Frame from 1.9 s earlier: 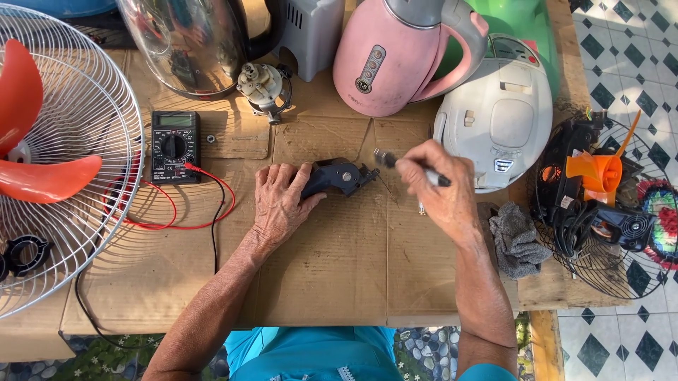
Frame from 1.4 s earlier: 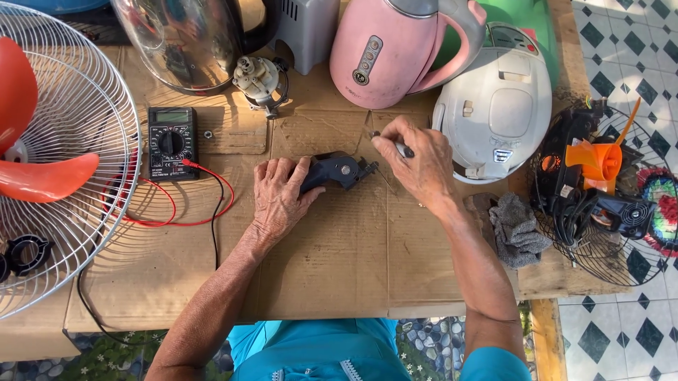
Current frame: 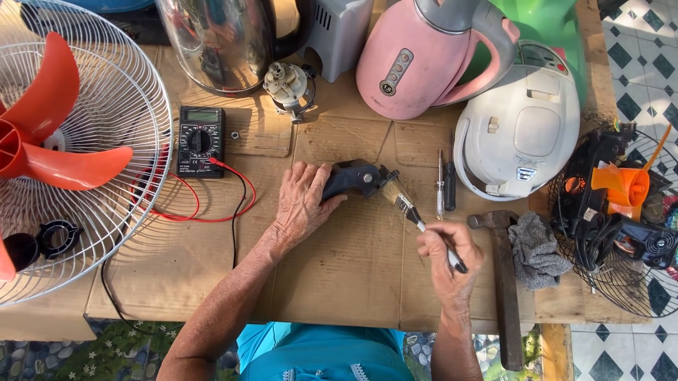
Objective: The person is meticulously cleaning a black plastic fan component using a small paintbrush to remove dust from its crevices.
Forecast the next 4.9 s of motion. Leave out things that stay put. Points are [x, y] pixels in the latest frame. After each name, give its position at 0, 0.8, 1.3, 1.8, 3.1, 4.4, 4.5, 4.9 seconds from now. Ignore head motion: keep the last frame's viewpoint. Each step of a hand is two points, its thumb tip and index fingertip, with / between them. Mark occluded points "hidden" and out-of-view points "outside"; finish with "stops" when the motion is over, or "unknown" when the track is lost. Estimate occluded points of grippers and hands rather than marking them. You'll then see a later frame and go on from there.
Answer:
black plastic fan neck joint: [352, 178] [347, 160] [355, 174] [360, 187] [364, 194] [361, 188] stops
small paintbrush: [420, 222] [460, 210] [445, 206] [432, 203] hidden [512, 168] [660, 195] [421, 166]
left hand: [342, 198]/[331, 167] [335, 166]/[331, 157] [351, 207]/[347, 170] [346, 220]/[353, 187] [354, 225]/[356, 189] [349, 211]/[346, 181] stops
right hand: [431, 231]/[428, 230] [480, 221]/[477, 220] [465, 213]/[459, 212] [436, 210]/[441, 206] [210, 348]/[187, 341] [519, 175]/[521, 157] outside [424, 168]/[419, 163]

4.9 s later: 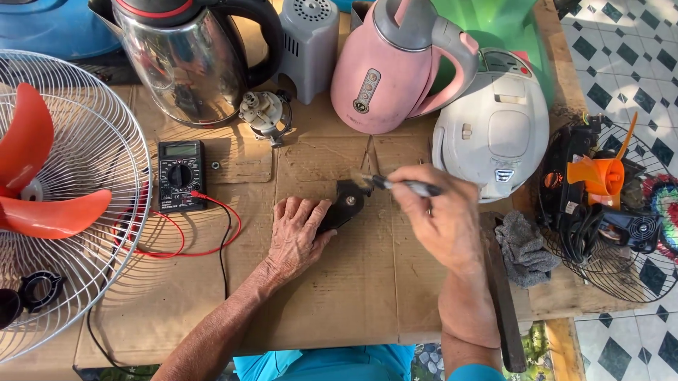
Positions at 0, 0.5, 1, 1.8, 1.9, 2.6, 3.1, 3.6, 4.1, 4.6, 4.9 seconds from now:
small paintbrush: [396, 185] [392, 198] [385, 196] [388, 212] [382, 206] [386, 201] [384, 191] [388, 207] [400, 186] [396, 188] [389, 192]
right hand: [399, 187]/[394, 183] [385, 195]/[384, 198] [382, 195]/[379, 195] [379, 211]/[380, 213] [376, 201]/[375, 206] [385, 197]/[381, 200] [384, 191]/[380, 187] [385, 199]/[379, 202] [396, 185]/[391, 184] [397, 186]/[391, 184] [389, 195]/[385, 189]

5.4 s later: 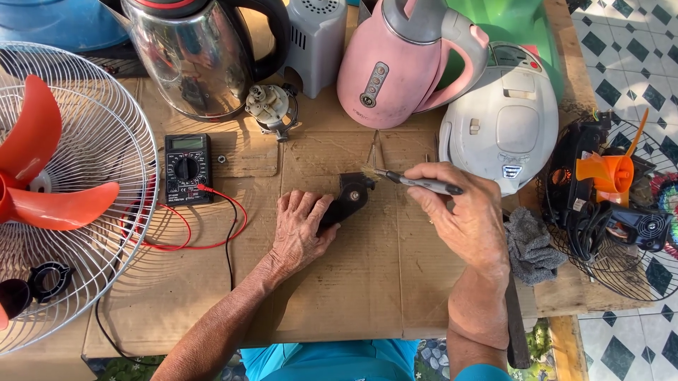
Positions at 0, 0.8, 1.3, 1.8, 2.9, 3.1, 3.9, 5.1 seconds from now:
small paintbrush: [412, 181] [392, 189] [396, 197] [382, 191] [386, 185] [392, 198] [394, 196] [401, 177]
right hand: [413, 186]/[408, 175] [396, 189]/[390, 185] [397, 192]/[392, 193] [382, 190]/[378, 187] [390, 189]/[384, 186] [386, 193]/[388, 202] [385, 191]/[393, 199] [392, 176]/[395, 185]

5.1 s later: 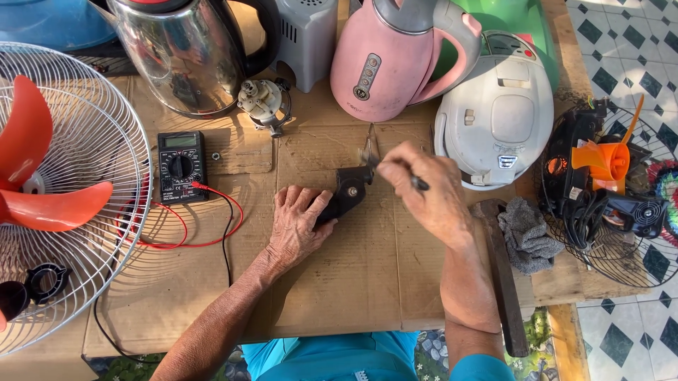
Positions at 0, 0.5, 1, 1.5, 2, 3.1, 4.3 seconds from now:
small paintbrush: [394, 169] [384, 186] [402, 167] [398, 196] [396, 190] [401, 159] [401, 166]
right hand: [386, 168]/[389, 177] [372, 186]/[378, 183] [445, 174]/[404, 152] [377, 189]/[381, 201] [390, 179]/[391, 199] [398, 162]/[394, 157] [396, 165]/[391, 162]

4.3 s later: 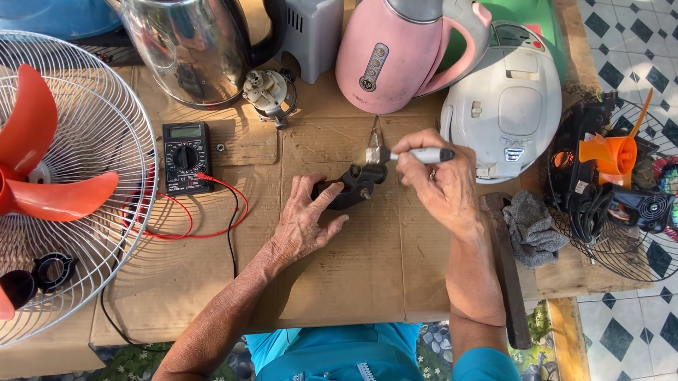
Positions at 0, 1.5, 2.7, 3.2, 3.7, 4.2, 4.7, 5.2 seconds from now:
black plastic fan neck joint: [350, 187] [339, 179] [310, 162] [324, 153] stops
small paintbrush: [407, 156] [399, 165] [367, 137] [374, 119] [368, 137] [384, 126] [372, 144] [383, 142]
left hand: [343, 214]/[342, 186] [324, 199]/[326, 182] [298, 178]/[292, 152] [312, 167]/[309, 137] stops
right hand: [402, 155]/[397, 152] [393, 165]/[392, 165] [358, 128]/[362, 137] [367, 114]/[367, 114] [359, 123]/[363, 129] [380, 120]/[382, 122] [365, 139]/[366, 149] [377, 135]/[377, 136]

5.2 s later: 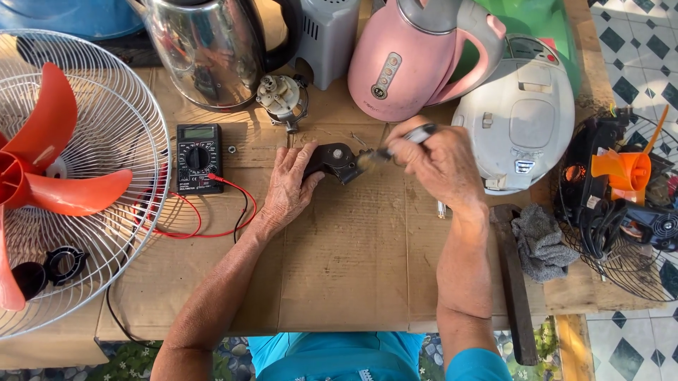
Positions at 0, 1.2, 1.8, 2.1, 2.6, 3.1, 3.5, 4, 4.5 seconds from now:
black plastic fan neck joint: [332, 160] [342, 175] [341, 175] [339, 175] [341, 175] [336, 178] [332, 180] [335, 183] [335, 187]
small paintbrush: [394, 147] [390, 143] [395, 128] [398, 156] [399, 146] [391, 150] [390, 143] [379, 143] [371, 156]
left hand: [323, 172]/[317, 140] [327, 182]/[335, 156] [326, 184]/[327, 151] [327, 185]/[320, 147] [332, 188]/[313, 140] [330, 190]/[305, 137] [328, 196]/[308, 145] [333, 190]/[319, 144] [332, 197]/[325, 149]
right hand: [389, 140]/[389, 142] [383, 136]/[386, 146] [395, 118]/[394, 125] [384, 148]/[393, 156] [388, 148]/[392, 154] [387, 143]/[387, 145] [385, 129]/[386, 138] [375, 141]/[376, 143] [365, 147]/[367, 152]

